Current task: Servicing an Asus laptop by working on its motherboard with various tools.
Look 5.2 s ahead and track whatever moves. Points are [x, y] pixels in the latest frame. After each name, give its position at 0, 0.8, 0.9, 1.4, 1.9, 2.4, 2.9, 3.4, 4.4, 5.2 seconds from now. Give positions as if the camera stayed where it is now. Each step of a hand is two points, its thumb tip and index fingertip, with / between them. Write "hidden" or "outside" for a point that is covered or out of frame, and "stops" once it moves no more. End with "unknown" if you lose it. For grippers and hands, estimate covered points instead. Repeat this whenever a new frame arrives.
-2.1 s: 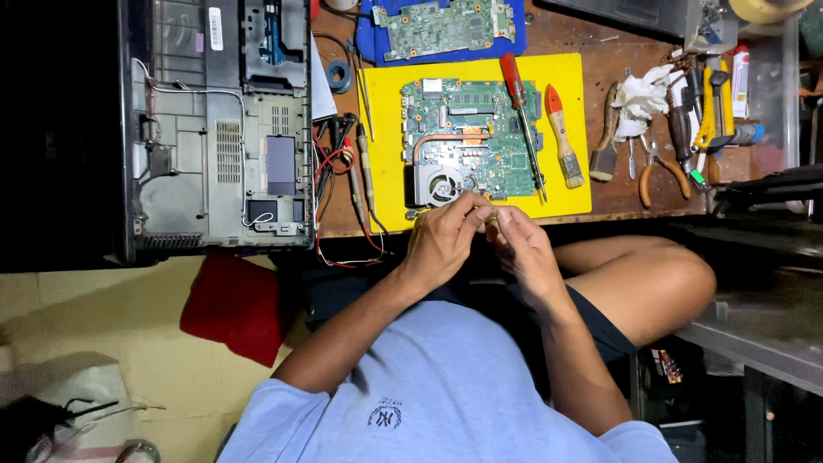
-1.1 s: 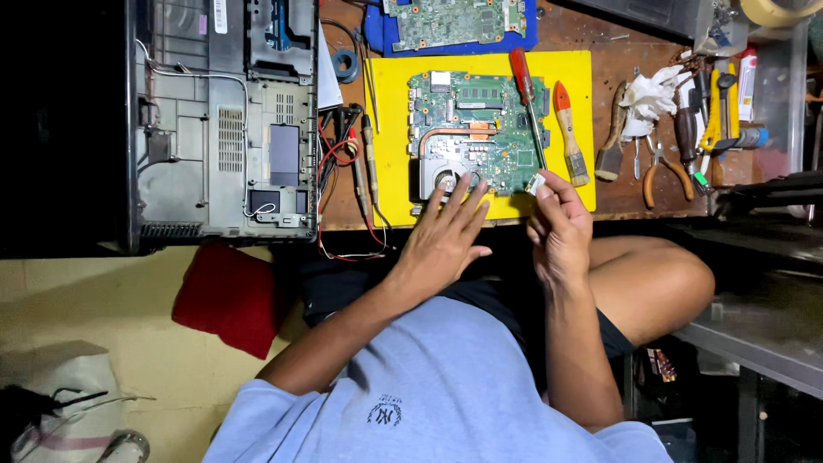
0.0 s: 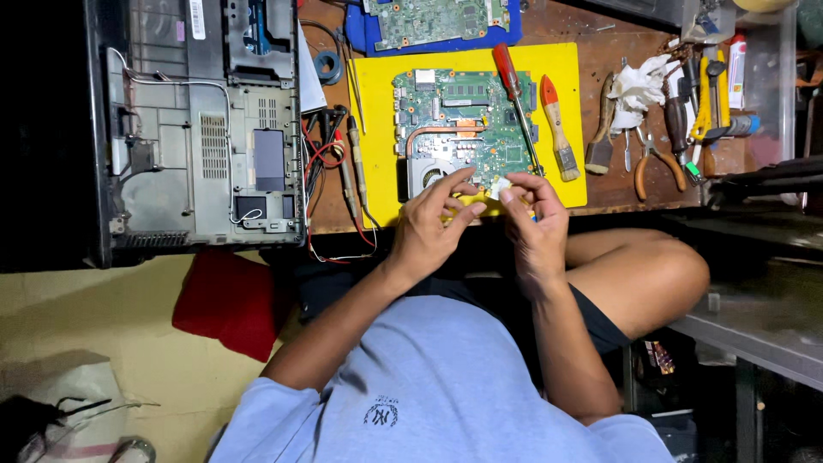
small white-labelled wireless card: [499, 188] [431, 111] stops
small blue and white component: [535, 219] hidden hidden hidden hidden hidden hidden [589, 39] [577, 45] [577, 45]
left hand: [482, 207]/[473, 170] [420, 115]/[420, 95] [420, 114]/[421, 97] [425, 113]/[420, 93] [424, 111]/[420, 101] [413, 113]/[421, 102] [430, 128]/[433, 116] [439, 147]/[426, 118] [439, 146]/[432, 123] [452, 147]/[458, 127]
right hand: [505, 192]/[511, 176] [467, 95]/[463, 91] [464, 97]/[462, 93] [464, 97]/[462, 97] [464, 95]/[461, 99] [459, 99]/[459, 96] [466, 93]/[465, 88] [603, 50]/[642, 30] [512, 114]/[515, 106] [499, 125]/[503, 119]

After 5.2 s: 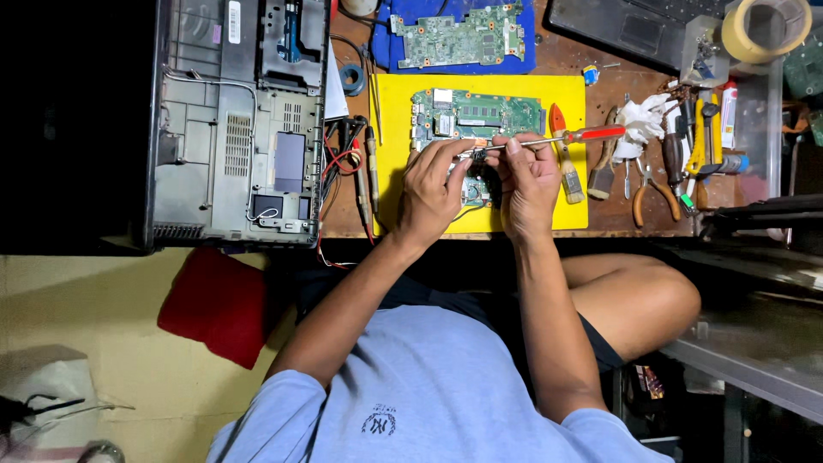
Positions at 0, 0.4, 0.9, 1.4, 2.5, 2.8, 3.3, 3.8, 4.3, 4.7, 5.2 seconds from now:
red-handled screwdriver: [547, 140] [547, 142] [545, 148] [546, 152] [562, 158] [566, 166] [563, 170] [565, 171] [563, 175] stops
left hand: [468, 159]/[475, 141] [470, 160]/[472, 147] [471, 159]/[467, 149] [473, 155]/[469, 144] [459, 153]/[465, 160] [439, 140]/[452, 142] stops
right hand: [513, 143]/[517, 138] [515, 141]/[519, 139] [514, 143]/[515, 145] [515, 144]/[517, 150] [517, 146]/[522, 149] [521, 149]/[525, 148] [514, 152]/[521, 152] [513, 151]/[521, 153] [508, 152]/[517, 154] stops

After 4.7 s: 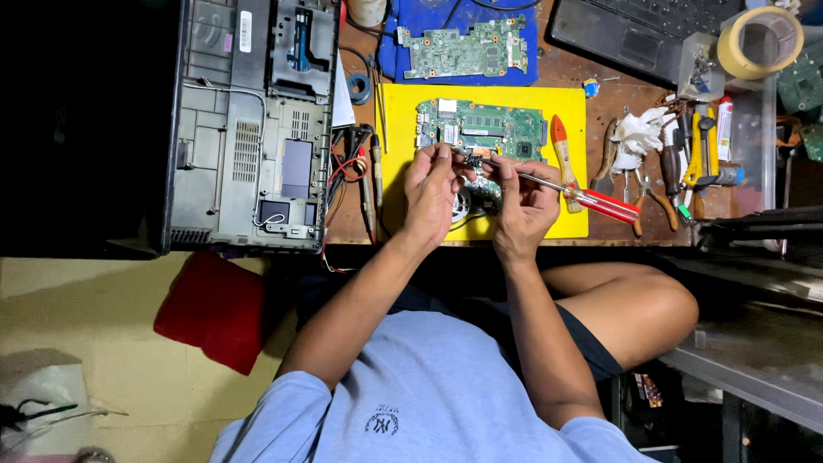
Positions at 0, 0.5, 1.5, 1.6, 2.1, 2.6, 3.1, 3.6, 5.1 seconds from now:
red-handled screwdriver: [559, 188] [562, 188] [584, 144] [567, 129] [502, 92] [475, 76] [474, 73] [482, 59] [482, 59]
left hand: [445, 150]/[450, 149] [445, 152]/[450, 151] [451, 164]/[443, 140] [449, 165]/[442, 141] [441, 174]/[439, 144] [437, 182]/[439, 162] [449, 128]/[431, 105] [433, 114]/[455, 113] [465, 106]/[465, 95]
right hand: [506, 163]/[514, 166] [505, 165]/[516, 167] [529, 130]/[528, 129] [510, 123]/[510, 124] [461, 111]/[467, 112] [458, 118]/[461, 121] [438, 87]/[462, 125] [452, 67]/[475, 44] [469, 60]/[500, 20]

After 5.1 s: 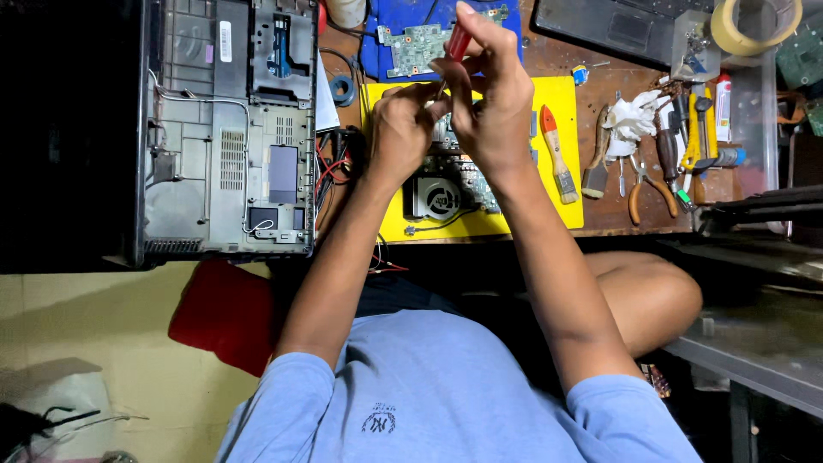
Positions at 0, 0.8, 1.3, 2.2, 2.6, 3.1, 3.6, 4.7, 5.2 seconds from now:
green Asus motherboard with fan: [458, 159] [458, 159] [458, 159] [458, 159] [458, 159] [458, 159] [458, 159] [507, 132] [487, 173]
red-handled screwdriver: [454, 54] [458, 68] [448, 106] [589, 111] [553, 133] [568, 109] [560, 139] hidden [561, 116]
paintbrush with red-tipped handle: [557, 154] [557, 154] [557, 154] [557, 154] [607, 158] [627, 141] stops
left hand: [448, 102]/[448, 91] [445, 93]/[436, 125] [469, 147]/[476, 135] [428, 185]/[417, 161] [429, 184]/[419, 160] [427, 185]/[417, 162] [418, 182]/[412, 159] [383, 145]/[394, 125] [402, 193]/[367, 104]
right hand: [443, 57]/[467, 14] [447, 73]/[470, 29] [471, 165]/[478, 117] [584, 150]/[575, 154] [561, 174]/[560, 162] [575, 151]/[575, 140] [565, 179]/[565, 170] [583, 145]/[602, 127] [569, 198]/[579, 176]

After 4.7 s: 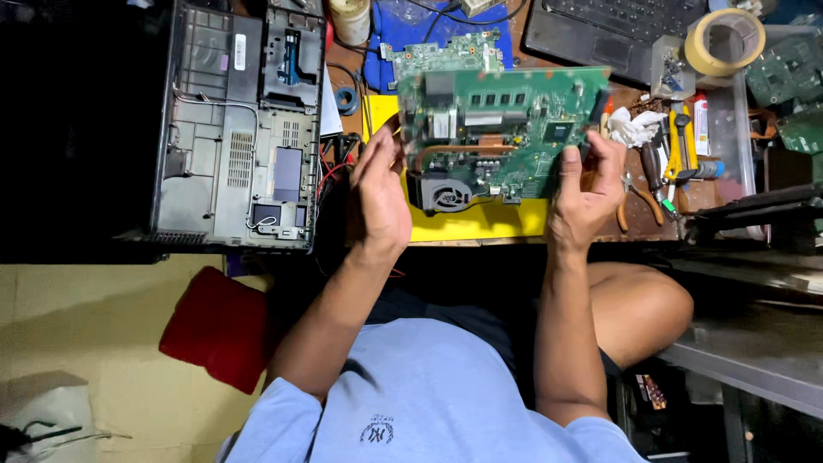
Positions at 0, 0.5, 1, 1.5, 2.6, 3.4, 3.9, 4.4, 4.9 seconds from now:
green Asus motherboard with fan: [499, 135] [481, 173] [484, 173] [482, 171] [473, 173] [473, 174] [473, 175] [467, 178] [466, 178]
left hand: [384, 145]/[395, 127] [401, 187]/[370, 107] [407, 204]/[392, 104] [406, 200]/[380, 100] [393, 187]/[376, 107] [392, 188]/[376, 107] [388, 186]/[382, 109] [391, 171]/[384, 120] [393, 174]/[379, 114]
right hand: [569, 147]/[586, 131] [558, 198]/[566, 176] [560, 187]/[570, 142] [559, 187]/[574, 145] [543, 225]/[565, 141] [541, 221]/[563, 145] [535, 215]/[559, 144] [526, 207]/[541, 140] [498, 224]/[541, 148]

